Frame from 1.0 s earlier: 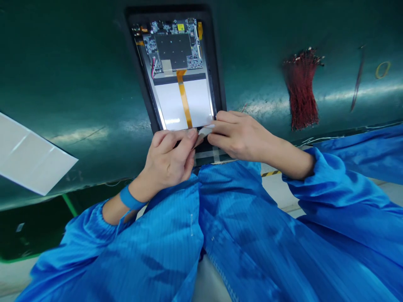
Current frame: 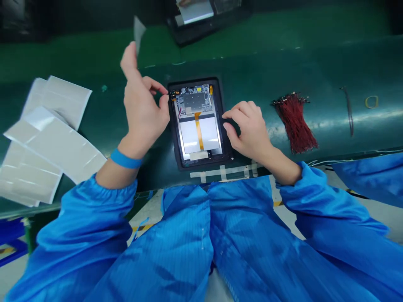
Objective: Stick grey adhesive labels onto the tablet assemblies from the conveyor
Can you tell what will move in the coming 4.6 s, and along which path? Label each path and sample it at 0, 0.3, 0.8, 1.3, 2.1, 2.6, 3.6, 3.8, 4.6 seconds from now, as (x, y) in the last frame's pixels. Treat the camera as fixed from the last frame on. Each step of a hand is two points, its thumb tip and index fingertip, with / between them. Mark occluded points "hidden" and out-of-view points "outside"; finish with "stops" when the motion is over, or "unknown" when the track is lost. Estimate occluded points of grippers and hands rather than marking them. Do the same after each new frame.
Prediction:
tablet assembly in black tray: (198, 122) (198, 122) (198, 122) (196, 118) (136, 2) stops
tablet assembly in black tray: (207, 13) (207, 13) (207, 13) (207, 13) outside (231, 2) (191, 129) stops
grey adhesive label: (182, 85) (175, 39) (174, 50) (75, 39) (126, 12) outside (178, 169) (180, 164) (183, 170)
right hand: (228, 125)/(223, 122) (231, 118)/(226, 117) (225, 131)/(219, 132) (202, 160)/(200, 164) outside outside (189, 169)/(193, 165) (199, 160)/(201, 165) (197, 167)/(198, 172)

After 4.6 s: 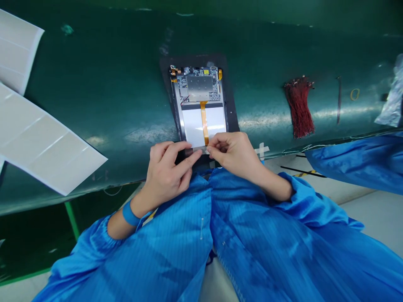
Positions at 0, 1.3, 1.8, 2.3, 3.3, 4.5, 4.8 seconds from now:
grey adhesive label: (198, 151) (203, 151) (207, 149) stops
thin red wire: hidden hidden hidden (281, 84) (255, 115) (221, 150) (221, 150)
left hand: (186, 165)/(201, 153) (187, 167)/(195, 149) (191, 166)/(213, 151) (197, 156)/(211, 145) (255, 116)/(254, 122) (208, 162)/(210, 157) (210, 163)/(214, 156)
right hand: (209, 149)/(210, 155) (222, 156)/(213, 147) (285, 104)/(279, 103) (278, 80)/(277, 86) (250, 124)/(247, 120) (225, 152)/(224, 158) (226, 152)/(224, 158)

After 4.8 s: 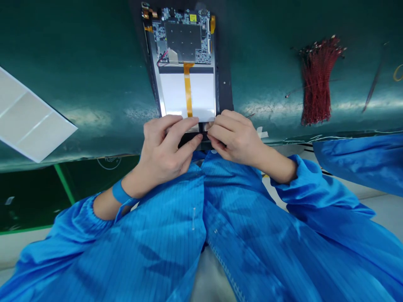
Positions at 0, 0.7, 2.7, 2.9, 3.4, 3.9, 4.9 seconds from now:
tablet assembly in black tray: (186, 71) (186, 71) (186, 71) (186, 71) (186, 71) (186, 71) outside
left hand: (193, 145)/(199, 138) (182, 144)/(189, 135) unknown
right hand: (212, 134)/(210, 141) (217, 141)/(209, 135) (221, 143)/(215, 140) (221, 143)/(214, 141) (221, 143)/(215, 140) (244, 119)/(237, 107) outside

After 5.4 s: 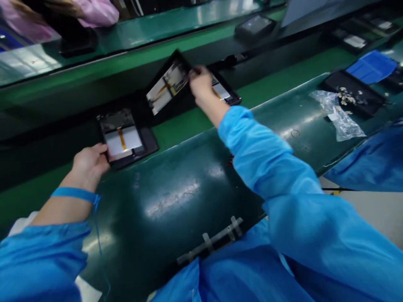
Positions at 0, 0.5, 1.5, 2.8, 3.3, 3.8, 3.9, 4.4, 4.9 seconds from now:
tablet assembly in black tray: (125, 138) (145, 137) (145, 137) (145, 137) (145, 137) (145, 137) (145, 137) hidden hidden
tablet assembly in black tray: (169, 85) (191, 171) (172, 214) stops
grey adhesive label: hidden hidden hidden hidden outside (151, 255) (165, 262) (180, 259) (188, 253)
white backing sheet of grey labels: (80, 301) (80, 301) (84, 296) outside outside (67, 294) stops
left hand: (112, 128)/(110, 137) (158, 197)/(157, 180) outside unknown
right hand: (175, 76)/(179, 82) (197, 131)/(195, 134) (65, 283)/(21, 283) outside outside (151, 261)/(155, 267) (170, 265)/(175, 271) (181, 264)/(190, 265) (191, 251)/(195, 252)

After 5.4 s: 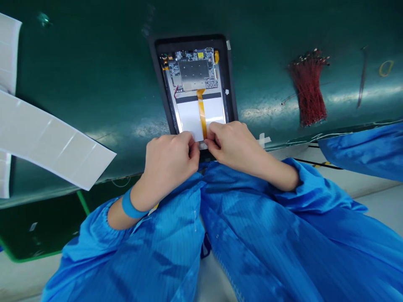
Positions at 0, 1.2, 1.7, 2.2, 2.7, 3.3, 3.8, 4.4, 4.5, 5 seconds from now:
thin red wire: hidden hidden (270, 107) (227, 140) (218, 144) (218, 143) hidden hidden hidden hidden
left hand: (193, 146)/(187, 151) (194, 163)/(213, 152) (211, 150)/(222, 142) (206, 137)/(205, 125) (201, 155)/(205, 149) (211, 158)/(219, 153) (190, 160)/(199, 145) (153, 65)/(147, 63) (150, 56)/(142, 58) unknown
right hand: (209, 139)/(210, 141) (236, 147)/(225, 137) (278, 105)/(270, 106) (232, 140)/(231, 145) (224, 146)/(221, 149) (225, 147)/(223, 151) (220, 156)/(211, 142) stops

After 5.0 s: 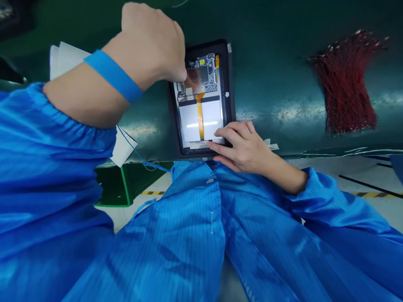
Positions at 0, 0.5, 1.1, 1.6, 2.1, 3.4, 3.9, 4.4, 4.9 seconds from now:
tablet assembly in black tray: (200, 101) (200, 101) (197, 102) outside outside stops
tablet assembly in black tray: outside outside outside outside outside hidden (205, 108) (199, 110) (199, 110)
white backing sheet of grey labels: (123, 147) (123, 147) (123, 147) (123, 147) (123, 147) (123, 147) (123, 147) (105, 128) (86, 108)
right hand: (216, 159)/(208, 145) (216, 158)/(209, 145) (209, 156)/(211, 156) (193, 14)/(187, 5) (134, 74)/(125, 72) unknown

